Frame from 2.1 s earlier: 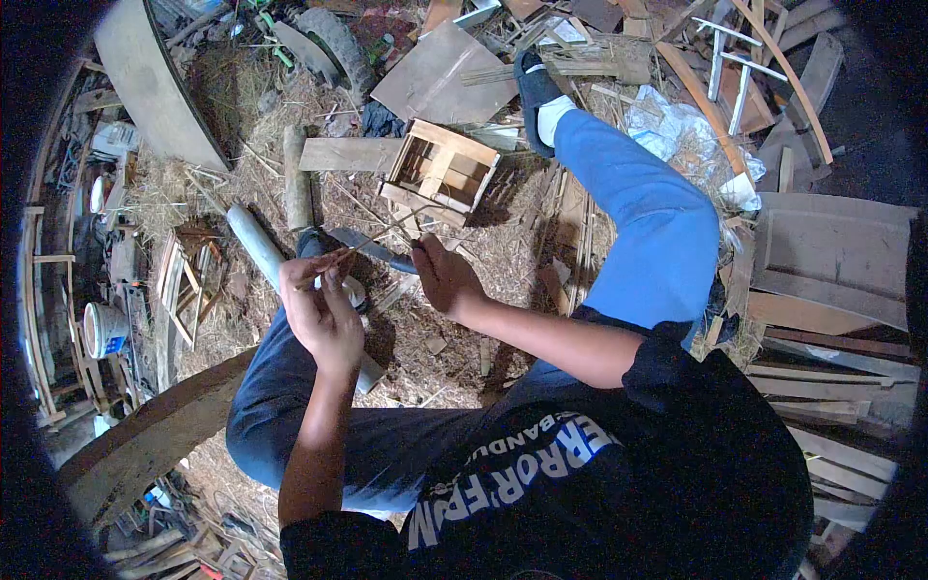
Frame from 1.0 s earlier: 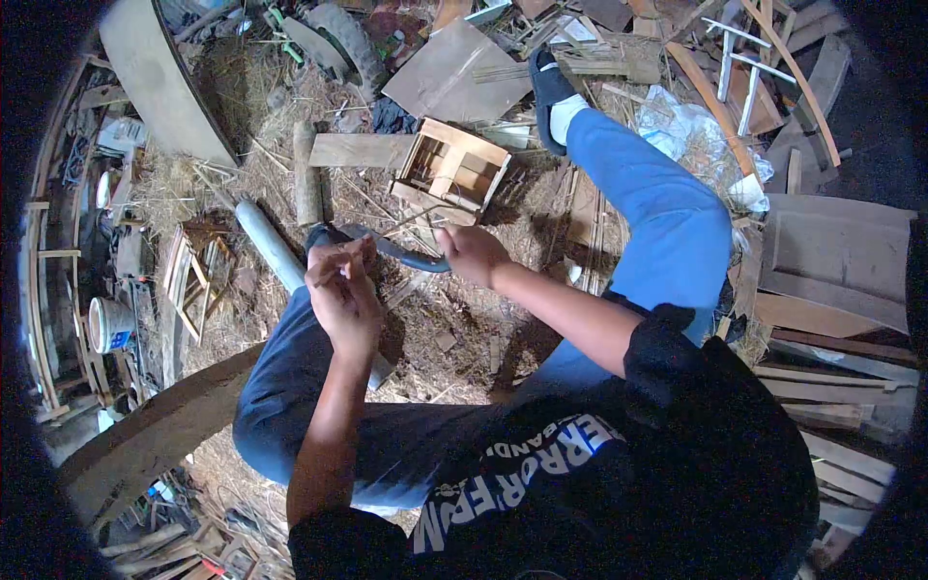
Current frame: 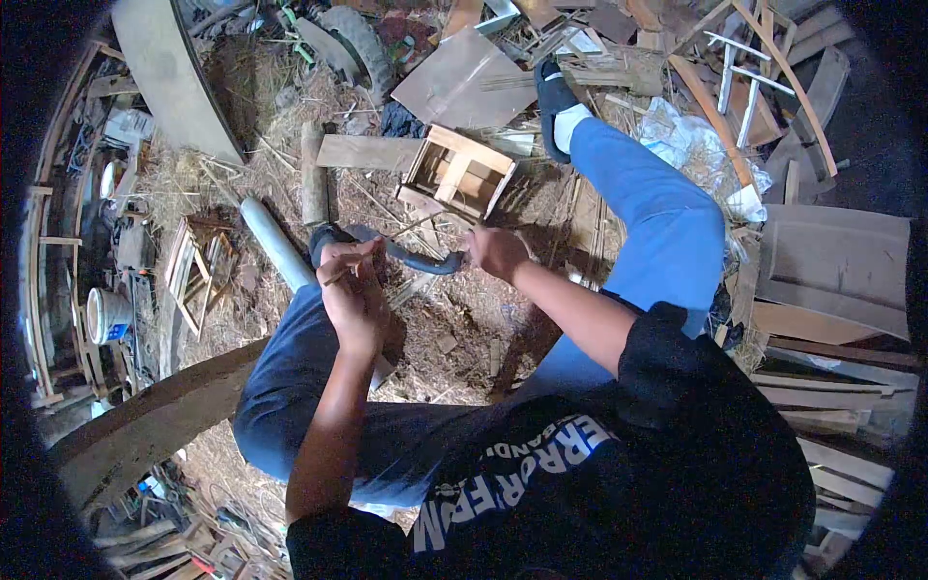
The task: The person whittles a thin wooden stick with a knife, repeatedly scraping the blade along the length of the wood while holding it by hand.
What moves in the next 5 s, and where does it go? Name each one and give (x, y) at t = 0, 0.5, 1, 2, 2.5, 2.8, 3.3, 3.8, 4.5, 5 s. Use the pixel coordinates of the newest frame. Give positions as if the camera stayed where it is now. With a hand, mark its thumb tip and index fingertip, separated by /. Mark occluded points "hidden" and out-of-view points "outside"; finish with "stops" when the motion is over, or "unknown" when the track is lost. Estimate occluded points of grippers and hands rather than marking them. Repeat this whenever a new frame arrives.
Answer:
thin wooden stick: (386, 242) (376, 245) (385, 253) (386, 241) (413, 162) (428, 148) (428, 137) (426, 117) (401, 85) (406, 5)
small knife: (464, 223) (457, 224) (439, 232) (464, 230) (496, 187) (495, 178) (487, 156) (485, 139) (502, 106) outside
left hand: (370, 257)/(354, 256) (357, 263)/(344, 263) (377, 270)/(358, 269) (373, 252)/(366, 250) (385, 174)/(379, 169) (406, 162)/(401, 153) (402, 144)/(400, 138) (397, 113)/(396, 112) (350, 108)/(330, 92) (132, 177)/(105, 202)
right hand: (462, 235)/(472, 238) (460, 237)/(472, 237) (448, 243)/(456, 242) (471, 242)/(481, 249) (497, 202)/(501, 212) (490, 179)/(495, 189) (487, 157)/(494, 168) (486, 148)/(495, 159) (489, 102)/(484, 121) outside

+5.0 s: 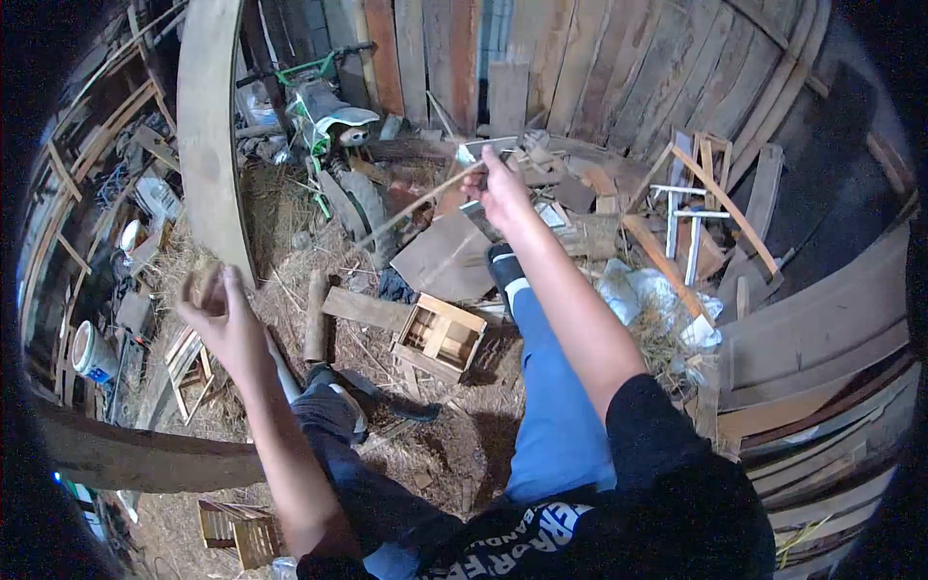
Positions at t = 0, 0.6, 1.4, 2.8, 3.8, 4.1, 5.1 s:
thin wooden stick: (413, 206) (418, 207) (356, 282) (344, 279) (358, 293) stops
small knife: (490, 151) (483, 119) (352, 279) (344, 255) (362, 243) (340, 288) (343, 291)
left hand: (229, 270)/(194, 272) (385, 265)/(392, 266) (354, 294)/(369, 298) (351, 296)/(360, 293) (357, 299)/(367, 307) (346, 304)/(356, 305) (351, 298)/(365, 309)
right hand: (486, 148)/(480, 158) (472, 136)/(453, 159) (382, 285)/(386, 272) (368, 265)/(381, 265) (375, 251)/(398, 250) (362, 281)/(383, 273) (365, 283)/(391, 276)

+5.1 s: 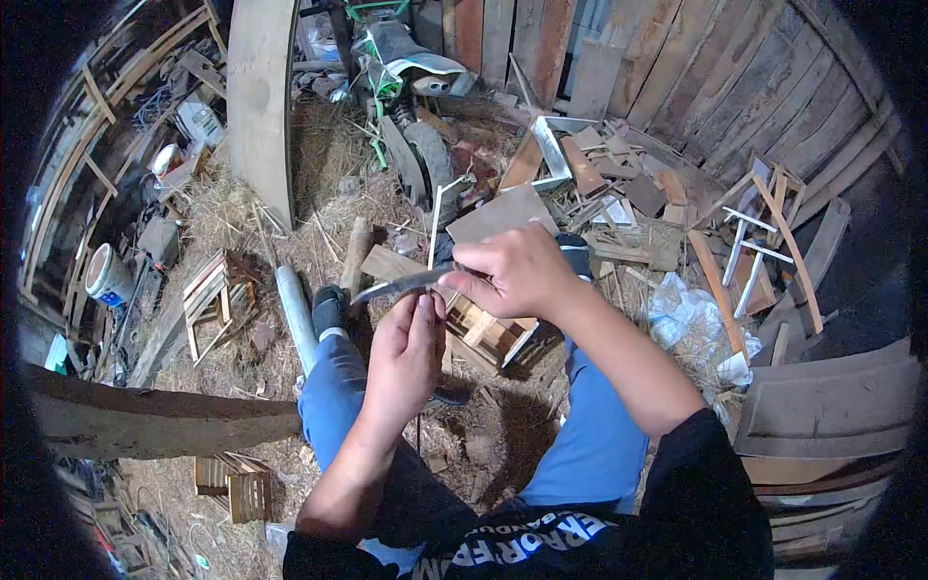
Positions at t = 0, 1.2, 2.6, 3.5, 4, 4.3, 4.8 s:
thin wooden stick: (429, 293) (430, 300) (447, 310) (441, 307) (435, 308) (447, 314) (434, 309)
small knife: (416, 281) (456, 247) (514, 195) (429, 286) (427, 290) (479, 211) (431, 293)
left hand: (428, 294)/(443, 310) (432, 307)/(446, 321) (443, 310)/(458, 330) (439, 306)/(453, 323) (434, 309)/(450, 322) (445, 321)/(456, 333) (436, 311)/(453, 326)
right hand: (449, 278)/(480, 271) (470, 256)/(497, 257) (524, 197)/(528, 213) (457, 292)/(495, 283) (456, 298)/(489, 293) (497, 223)/(519, 232) (462, 298)/(484, 293)

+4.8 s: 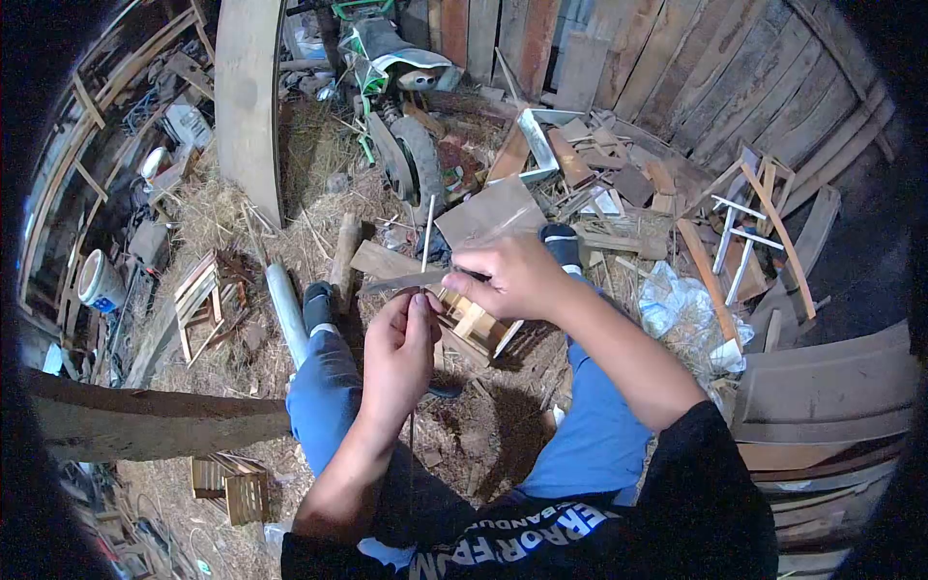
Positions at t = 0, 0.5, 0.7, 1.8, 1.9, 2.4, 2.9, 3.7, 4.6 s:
thin wooden stick: (420, 294) (433, 303) (429, 296) (394, 307) (397, 303) (394, 297) (400, 302) (411, 304) (411, 309)
small knife: (418, 280) (508, 182) (426, 267) (443, 231) (402, 262) (413, 241) (410, 268) (422, 259) (469, 208)
left hand: (423, 296)/(440, 311) (431, 307)/(452, 320) (425, 298)/(449, 308) (389, 302)/(416, 312) (393, 302)/(415, 316) (394, 291)/(409, 307) (401, 303)/(415, 316) (418, 309)/(430, 322) (412, 311)/(427, 324)
right hand: (449, 283)/(471, 278) (517, 193)/(521, 208) (461, 264)/(485, 266) (456, 243)/(476, 246) (431, 269)/(454, 265) (435, 245)/(466, 246) (432, 277)/(465, 274) (439, 267)/(467, 265) (479, 223)/(473, 220)

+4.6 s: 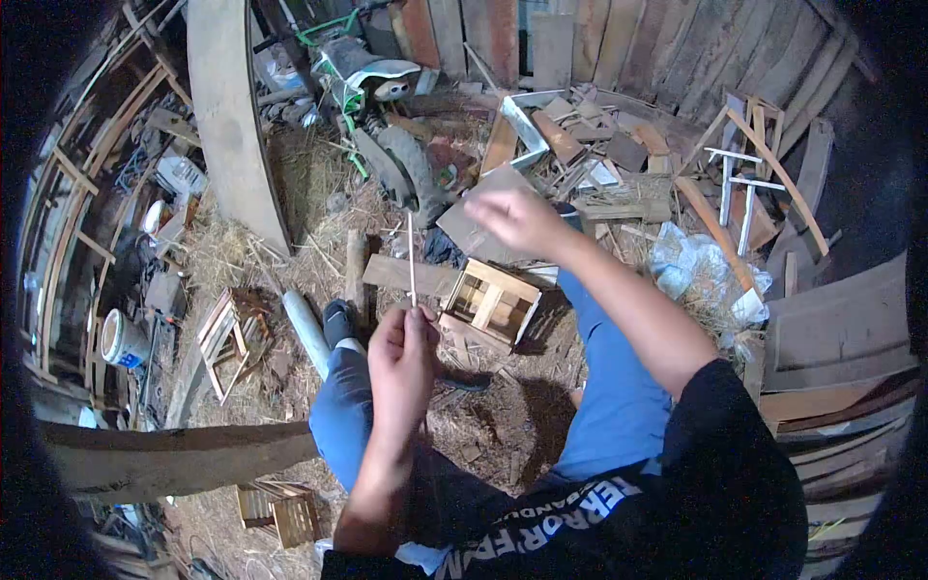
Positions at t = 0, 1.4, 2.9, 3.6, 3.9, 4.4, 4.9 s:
small knife: (455, 202) (390, 299) (424, 238) (442, 187) (417, 274) (435, 247) (465, 189)
right hand: (467, 214)/(463, 213) (417, 297)/(453, 282) (445, 241)/(479, 237) (465, 205)/(490, 207) (443, 278)/(467, 269) (454, 255)/(471, 252) (481, 202)/(504, 216)

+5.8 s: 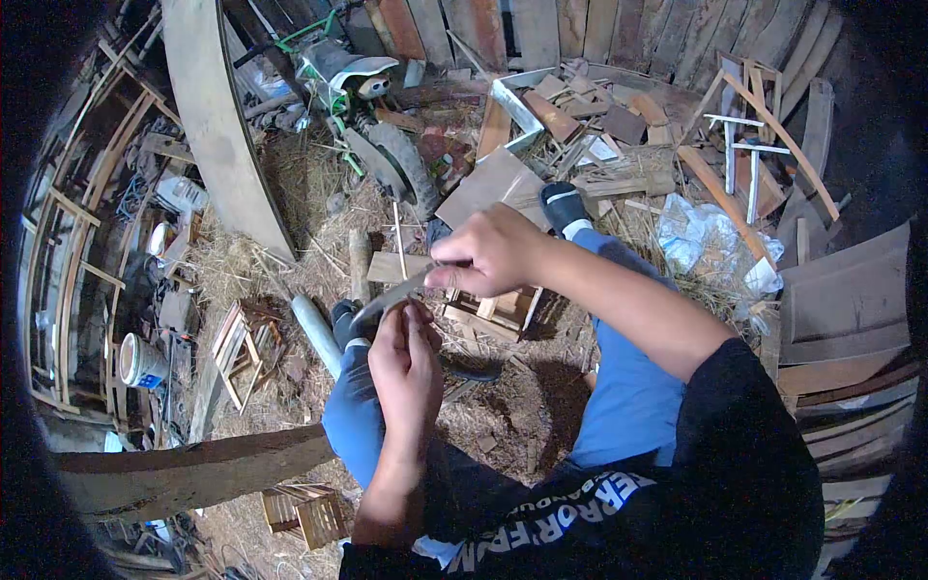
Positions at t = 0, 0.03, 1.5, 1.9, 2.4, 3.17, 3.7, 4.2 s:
thin wooden stick: (405, 302) (406, 302) (428, 301) (400, 296) (414, 305) (386, 305) (395, 304) (431, 300)
small knife: (405, 290) (411, 257) (446, 151) (398, 283) (429, 188) (394, 232) (427, 190) (463, 151)
left hand: (409, 307)/(425, 315) (412, 307)/(428, 316) (425, 305)/(451, 308) (398, 297)/(421, 306) (413, 305)/(433, 315) (386, 306)/(402, 314) (396, 306)/(414, 316) (433, 309)/(444, 320)
right hand: (431, 272)/(455, 261) (435, 249)/(458, 244) (463, 165)/(471, 186) (426, 277)/(457, 261) (442, 198)/(459, 203) (405, 238)/(435, 231) (439, 202)/(460, 206) (471, 166)/(482, 176)

